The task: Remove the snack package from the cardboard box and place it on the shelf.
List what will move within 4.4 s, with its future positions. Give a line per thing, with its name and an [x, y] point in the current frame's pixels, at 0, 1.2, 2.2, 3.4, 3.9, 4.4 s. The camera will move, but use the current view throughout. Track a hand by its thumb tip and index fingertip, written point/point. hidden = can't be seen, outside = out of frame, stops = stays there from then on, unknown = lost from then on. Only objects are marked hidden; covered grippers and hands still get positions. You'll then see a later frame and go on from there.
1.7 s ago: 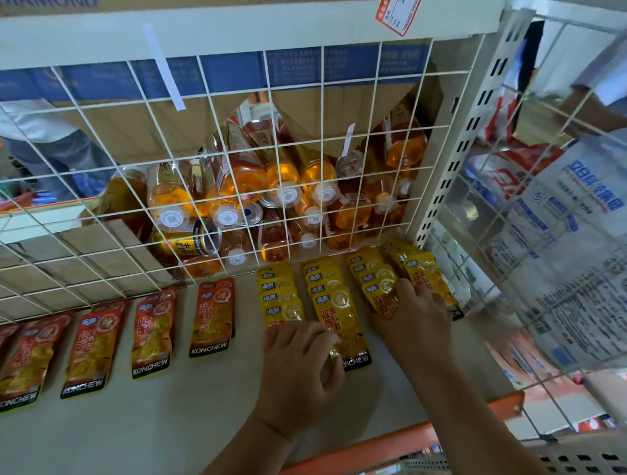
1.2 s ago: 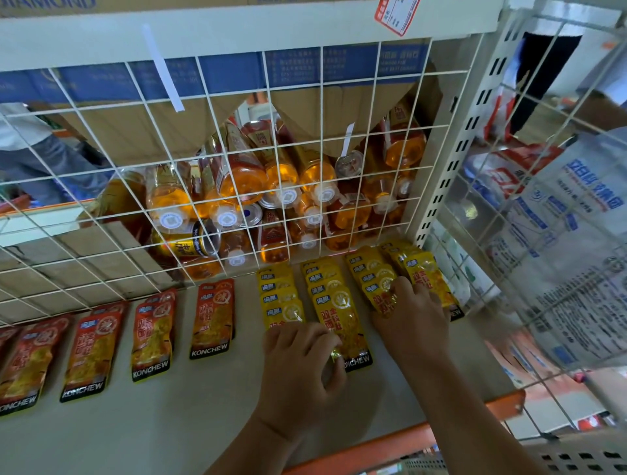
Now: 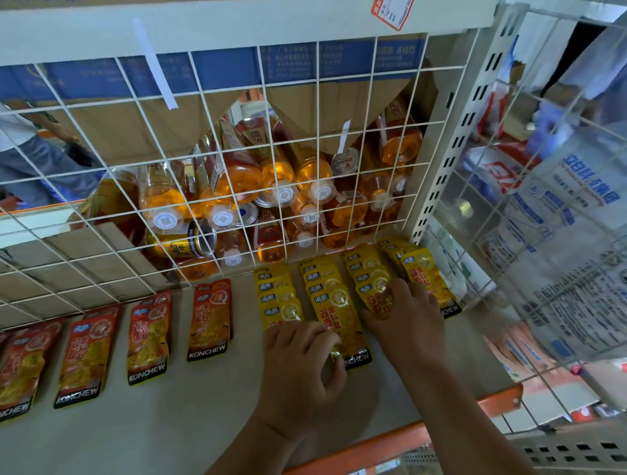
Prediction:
left hand: [336, 354]/[336, 343] [337, 355]/[336, 343] outside unknown
right hand: [362, 312]/[388, 294] [381, 307]/[403, 290] outside unknown

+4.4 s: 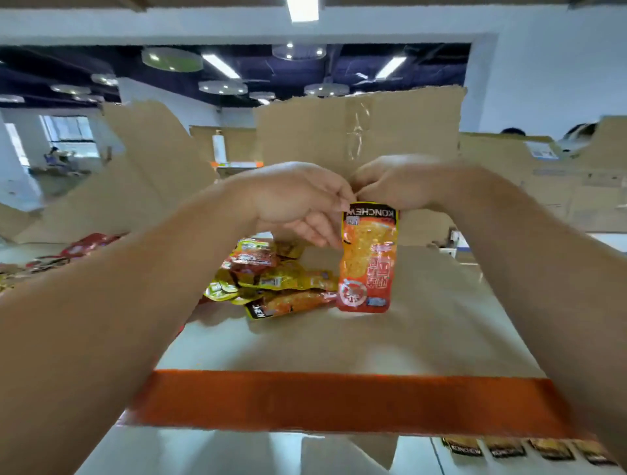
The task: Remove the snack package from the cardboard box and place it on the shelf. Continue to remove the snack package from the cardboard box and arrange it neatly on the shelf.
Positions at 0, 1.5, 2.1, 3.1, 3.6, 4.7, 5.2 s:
red Konchew snack packet: [367, 258] [392, 260] [454, 195] outside outside [613, 442] [537, 436]
yellow snack packet: [289, 280] [334, 273] [375, 208] outside outside outside outside
left hand: [338, 234]/[337, 246] [343, 290]/[353, 263] [381, 224]/[394, 189] outside outside [597, 462]/[562, 427] [549, 450]/[491, 416]
right hand: [356, 202]/[355, 211] [381, 272]/[370, 258] [452, 208]/[449, 194] outside outside [597, 448]/[610, 441] [592, 458]/[574, 443]

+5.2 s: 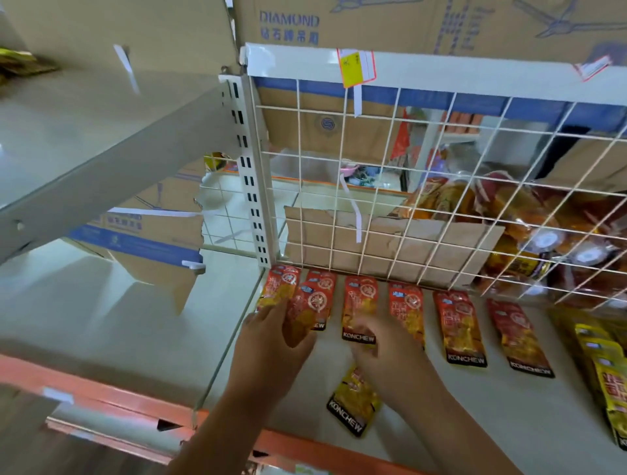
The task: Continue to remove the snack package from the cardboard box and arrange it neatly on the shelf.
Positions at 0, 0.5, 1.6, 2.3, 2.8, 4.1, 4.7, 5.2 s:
red Konchew snack packet: [304, 313] [279, 295] stops
yellow snack packet: [358, 398] [364, 395] [360, 392] [362, 391] [387, 376] outside outside outside
left hand: [317, 327]/[288, 291] [295, 292]/[272, 280] [288, 309]/[265, 287] [290, 312]/[267, 290] [340, 319]/[331, 297] [584, 420]/[583, 380] outside outside
right hand: [350, 341]/[344, 326] [343, 387]/[337, 365] [336, 394]/[346, 355] [343, 395]/[351, 351] [370, 393]/[379, 356] [622, 426]/outside outside outside

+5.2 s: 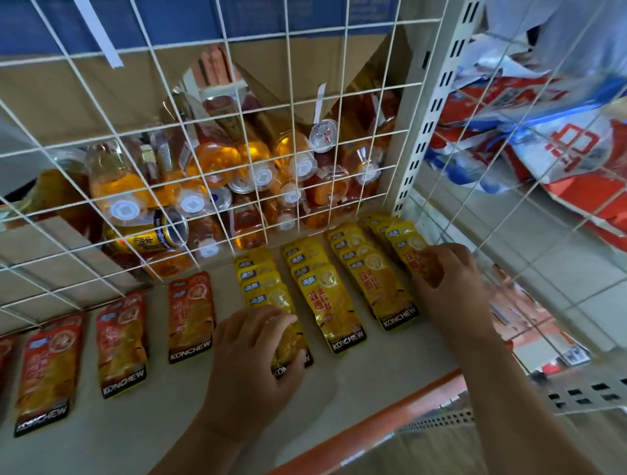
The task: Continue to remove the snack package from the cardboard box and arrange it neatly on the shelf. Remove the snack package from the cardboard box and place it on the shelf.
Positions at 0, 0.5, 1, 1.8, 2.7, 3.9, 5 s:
yellow snack packet: [421, 262] [419, 260] [398, 255] stops
left hand: [298, 350]/[291, 319] [298, 349]/[291, 319] [280, 351]/[271, 314] unknown
right hand: [416, 276]/[421, 254] [418, 274]/[423, 253] [350, 295]/[354, 272] unknown

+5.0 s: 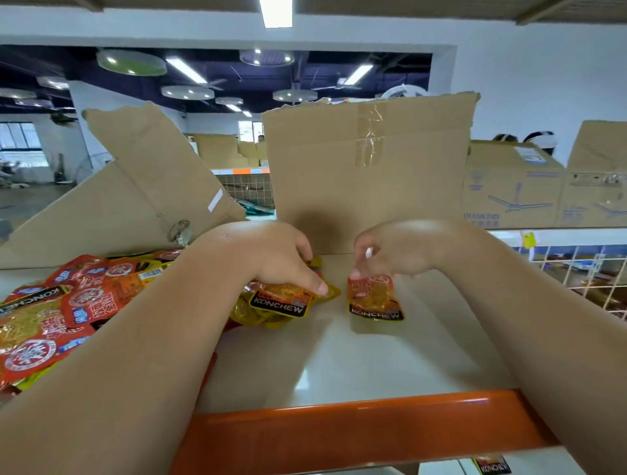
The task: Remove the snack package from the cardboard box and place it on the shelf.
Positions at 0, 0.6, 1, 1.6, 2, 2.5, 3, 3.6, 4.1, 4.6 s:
red Konchew snack packet: [373, 296] [384, 288] [436, 272] outside outside outside [622, 400] [597, 394] [590, 397] [593, 403]
red Konchew snack packet: [284, 294] [290, 288] [363, 248] outside outside outside [557, 429] [520, 415] [516, 417] [516, 419]
left hand: [326, 286]/[313, 257] [312, 294]/[320, 259] [355, 271]/[369, 239] outside outside outside [575, 444]/[537, 414] [535, 415]/[508, 409] [535, 423]/[506, 418] [532, 422]/[510, 417]
right hand: [350, 278]/[362, 275] [368, 306]/[369, 281] [416, 287]/[416, 260] outside outside outside [612, 408]/[600, 385] [593, 409]/[574, 382] [586, 412]/[571, 387] [584, 416]/[574, 392]

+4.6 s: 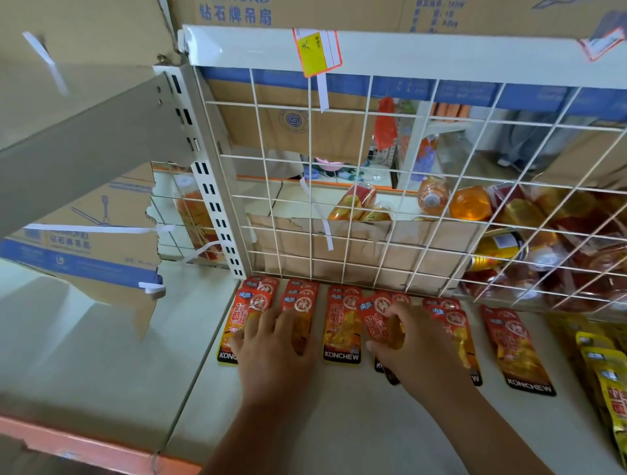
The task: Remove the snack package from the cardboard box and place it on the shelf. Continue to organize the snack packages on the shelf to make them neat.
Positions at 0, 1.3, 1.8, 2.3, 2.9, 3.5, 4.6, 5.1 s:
red Konchew snack packet: [384, 331] [335, 329] [334, 331] [332, 338] [334, 423] [334, 423] hidden hidden
red Konchew snack packet: [297, 323] [292, 322] [291, 322] [290, 325] [280, 366] [280, 366] hidden hidden
left hand: [314, 330]/[298, 320] [305, 334]/[305, 323] [307, 332]/[305, 322] [307, 332]/[304, 318] [300, 239]/[285, 174] unknown
right hand: [364, 341]/[382, 314] [317, 331]/[353, 307] [314, 333]/[353, 310] [325, 328]/[357, 306] [314, 241]/[328, 192] unknown

